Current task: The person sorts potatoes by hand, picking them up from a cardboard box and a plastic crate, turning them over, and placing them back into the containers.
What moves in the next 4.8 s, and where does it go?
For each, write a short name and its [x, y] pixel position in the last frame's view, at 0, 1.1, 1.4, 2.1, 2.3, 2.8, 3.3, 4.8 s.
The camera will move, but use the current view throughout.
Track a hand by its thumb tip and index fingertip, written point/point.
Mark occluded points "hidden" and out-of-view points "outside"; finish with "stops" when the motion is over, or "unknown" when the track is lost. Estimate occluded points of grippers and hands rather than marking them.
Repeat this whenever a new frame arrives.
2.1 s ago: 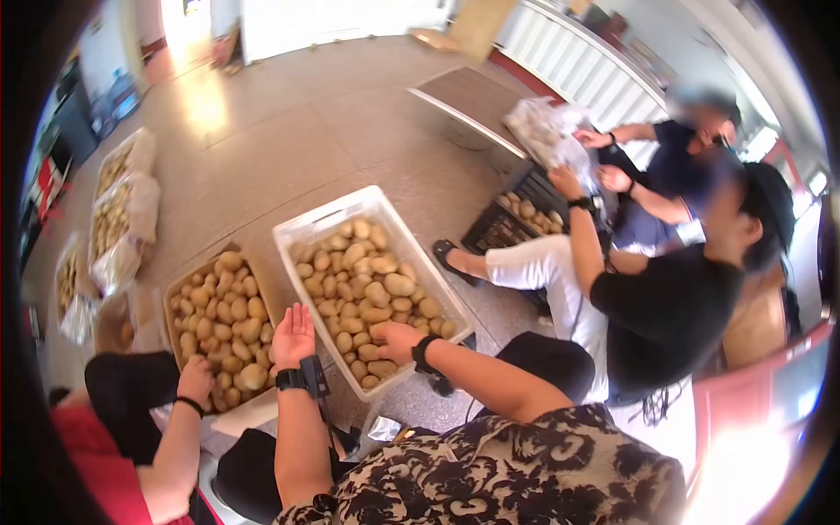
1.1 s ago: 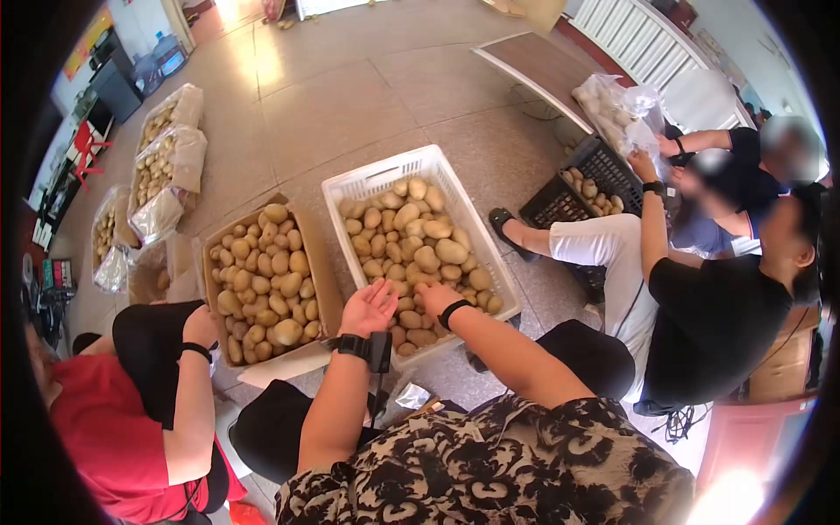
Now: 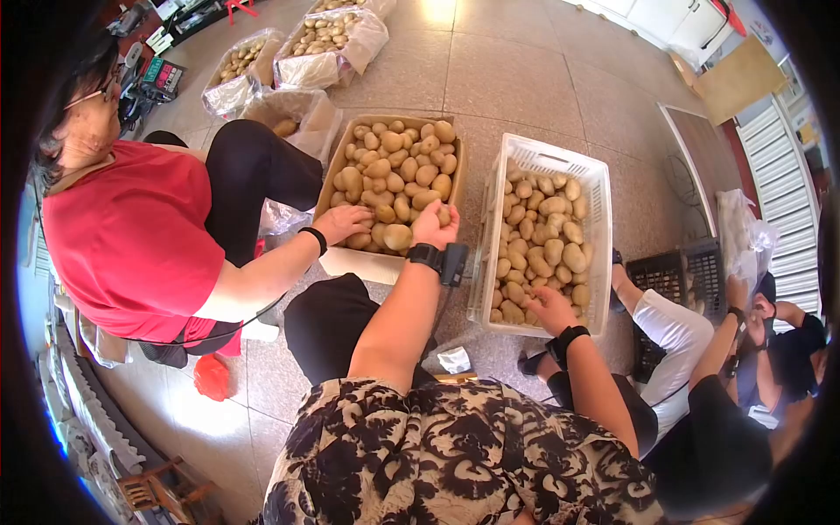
small tan potato: [444, 215] [445, 184] hidden hidden hidden hidden hidden hidden
oval yellow-brown potato: hidden hidden hidden [530, 260] [521, 267] [536, 267] [499, 247] hidden
left hand: [438, 197]/[444, 200] [425, 198]/[432, 196] [498, 223]/[506, 221] [504, 235]/[513, 237] [503, 234]/[512, 236] [501, 234]/[511, 236] [497, 221]/[510, 227] [474, 211]/[482, 208]
right hand: [528, 303]/[534, 293] [526, 302]/[532, 293] [532, 290]/[538, 278] [532, 269]/[534, 246] [522, 279]/[523, 253] [529, 279]/[539, 256] [511, 260]/[518, 237] [523, 293]/[526, 279]

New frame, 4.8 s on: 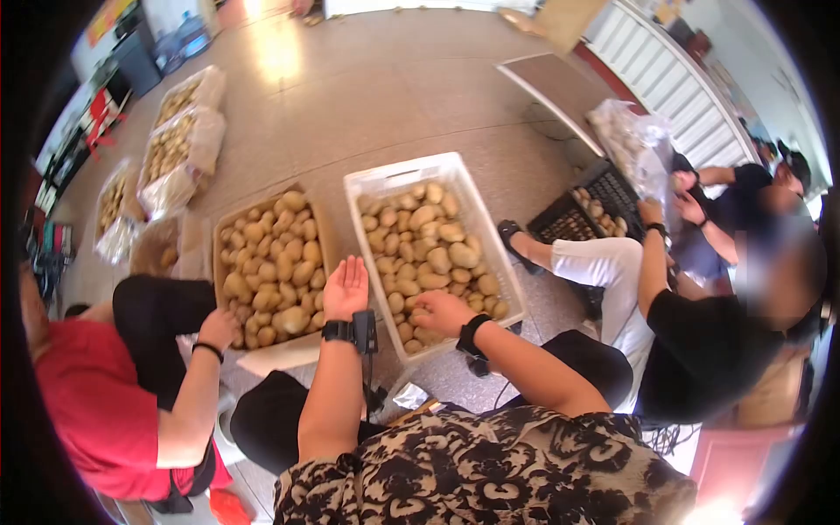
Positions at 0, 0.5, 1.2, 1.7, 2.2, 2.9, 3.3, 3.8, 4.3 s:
oval tan potato: hidden hidden hidden hidden [425, 272] [421, 275] [384, 287] [385, 286] [343, 277]
left hand: [340, 267]/[346, 261] [376, 273]/[382, 267] [374, 272]/[382, 267] [374, 272]/[382, 267] [375, 272]/[383, 268] [374, 274]/[384, 269] [368, 266]/[393, 264] [369, 267]/[396, 264] [319, 264]/[336, 260]
right hand: [419, 319]/[418, 304] [437, 295]/[436, 275] [424, 289]/[425, 276] [436, 272]/[434, 247] [434, 291]/[431, 266] [418, 293]/[431, 284] [392, 301]/[394, 281] [386, 299]/[375, 286] [394, 310]/[387, 296]

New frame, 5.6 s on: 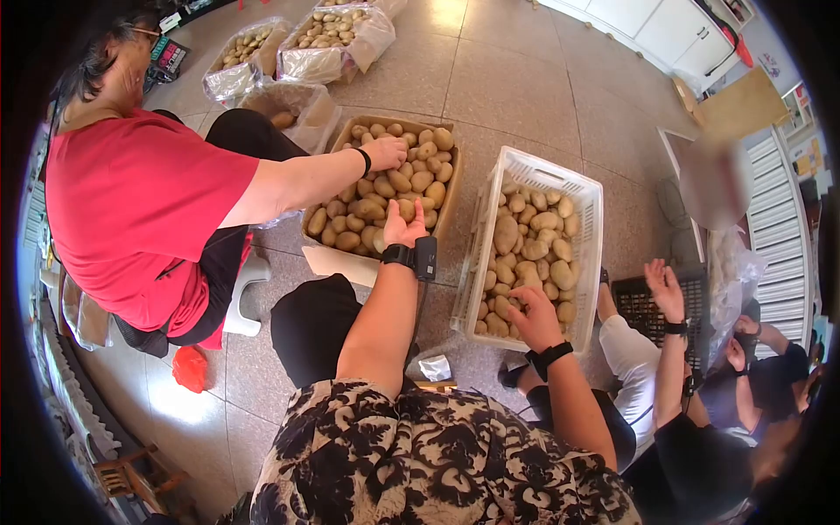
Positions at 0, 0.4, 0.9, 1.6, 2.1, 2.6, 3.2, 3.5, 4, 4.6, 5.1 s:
round yellowish potato: hidden hidden hidden hidden hidden [532, 271] [522, 263] [482, 251] [430, 220] [403, 208] hidden
left hand: [391, 197]/[402, 199] [376, 203]/[403, 197] [369, 204]/[382, 195] [496, 247]/[508, 250] [496, 246]/[508, 250] [495, 247]/[508, 250] [494, 248]/[507, 253] [482, 226]/[491, 231] [425, 204]/[430, 206] [386, 202]/[393, 205] [369, 198]/[379, 204]
right hand: [512, 308]/[515, 296] [513, 311]/[515, 299] [514, 311]/[514, 300] [524, 306]/[529, 292] [527, 289]/[532, 267] [527, 301]/[531, 277] [515, 275]/[527, 249] [511, 286]/[520, 260] [509, 307]/[518, 288] [505, 309]/[512, 290] [507, 315]/[512, 296]

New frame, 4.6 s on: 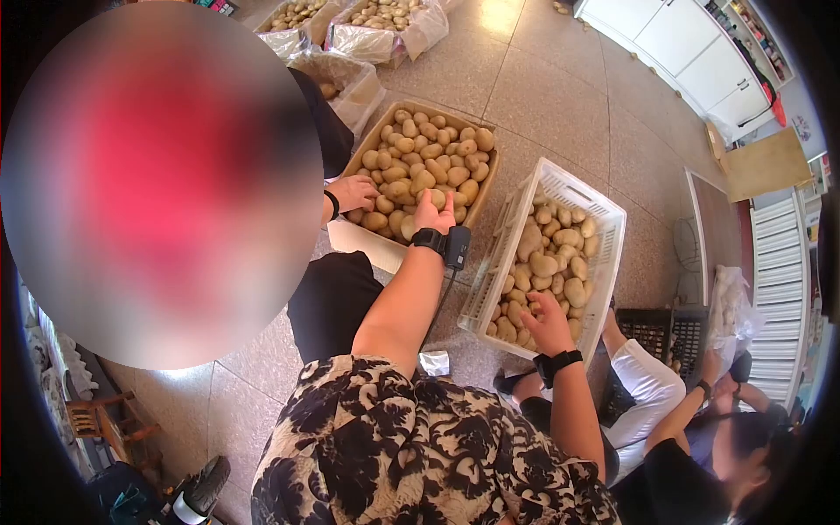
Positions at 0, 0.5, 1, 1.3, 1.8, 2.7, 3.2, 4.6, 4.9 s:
left hand: [423, 189]/[427, 194] [406, 183]/[413, 190] [407, 184]/[411, 193] [414, 188]/[416, 186] [498, 224]/[505, 226] [519, 250]/[525, 257] [518, 251]/[527, 258] [388, 157]/[392, 167] [377, 168]/[377, 172]

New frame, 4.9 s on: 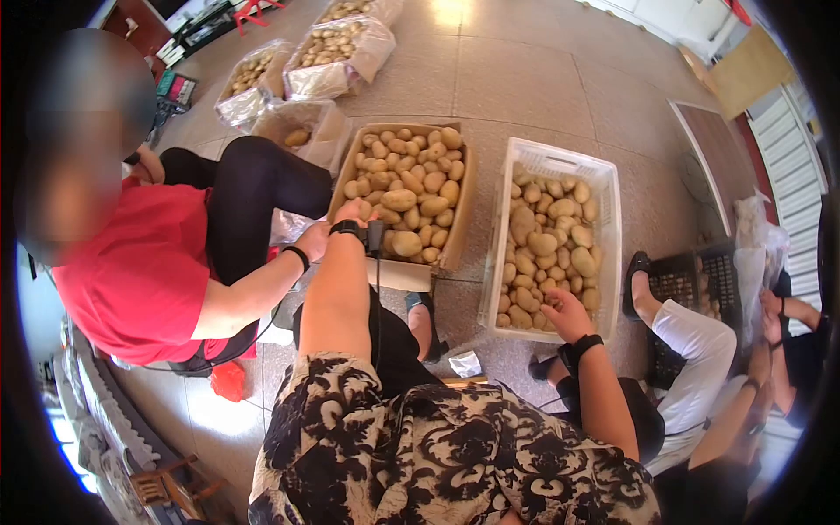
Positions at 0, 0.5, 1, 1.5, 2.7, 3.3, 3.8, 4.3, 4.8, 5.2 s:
pale oval potato: hidden hidden hidden hidden hidden hidden [556, 206] [553, 220] [566, 274] [555, 232]
left hand: [358, 197]/[361, 199] [358, 213]/[349, 209] [439, 193]/[444, 199] [519, 237]/[523, 240] [526, 231]/[533, 234] [521, 234]/[527, 237] stops
right hand: [545, 308]/[551, 292] [545, 312]/[548, 298] [548, 309]/[553, 295] [577, 280]/[581, 264] [568, 261]/[573, 241] [565, 283]/[562, 270] [551, 221]/[562, 199] [556, 232]/[557, 211] [574, 288]/[559, 268] [566, 247]/[566, 233]

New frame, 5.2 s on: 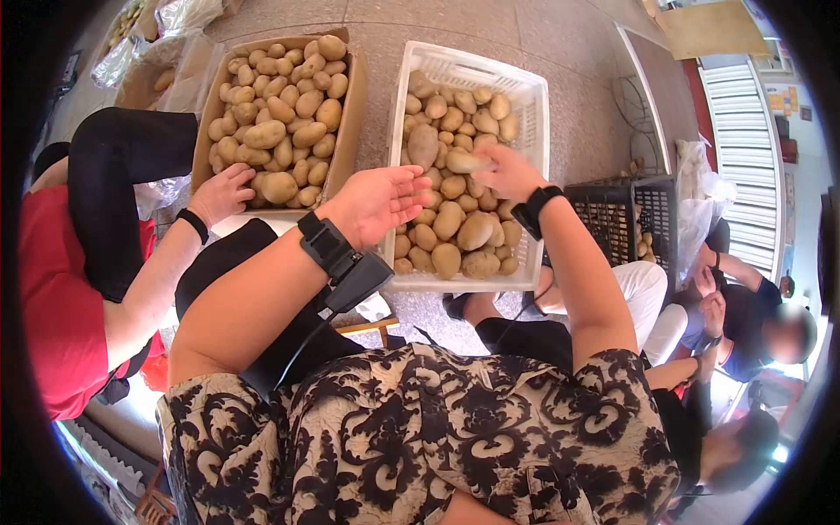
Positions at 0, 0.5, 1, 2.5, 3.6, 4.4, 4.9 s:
large brown potato: [423, 146] [421, 147] [437, 177] hidden hidden hidden hidden
smooth yellowish potato: hidden hidden hidden [495, 235] [447, 241] [299, 161] [291, 158]
left hand: [409, 173]/[419, 175] [400, 165]/[410, 167] [407, 174]/[417, 175] [426, 227]/[432, 227] [434, 222]/[446, 232] [299, 141]/[303, 145] [285, 141]/[289, 140]
right hand: [478, 181]/[477, 161] [421, 157]/[423, 130] [446, 195]/[439, 168] [477, 278]/[491, 227] [450, 263]/[453, 237] [450, 274]/[461, 241] [447, 272]/[458, 243]

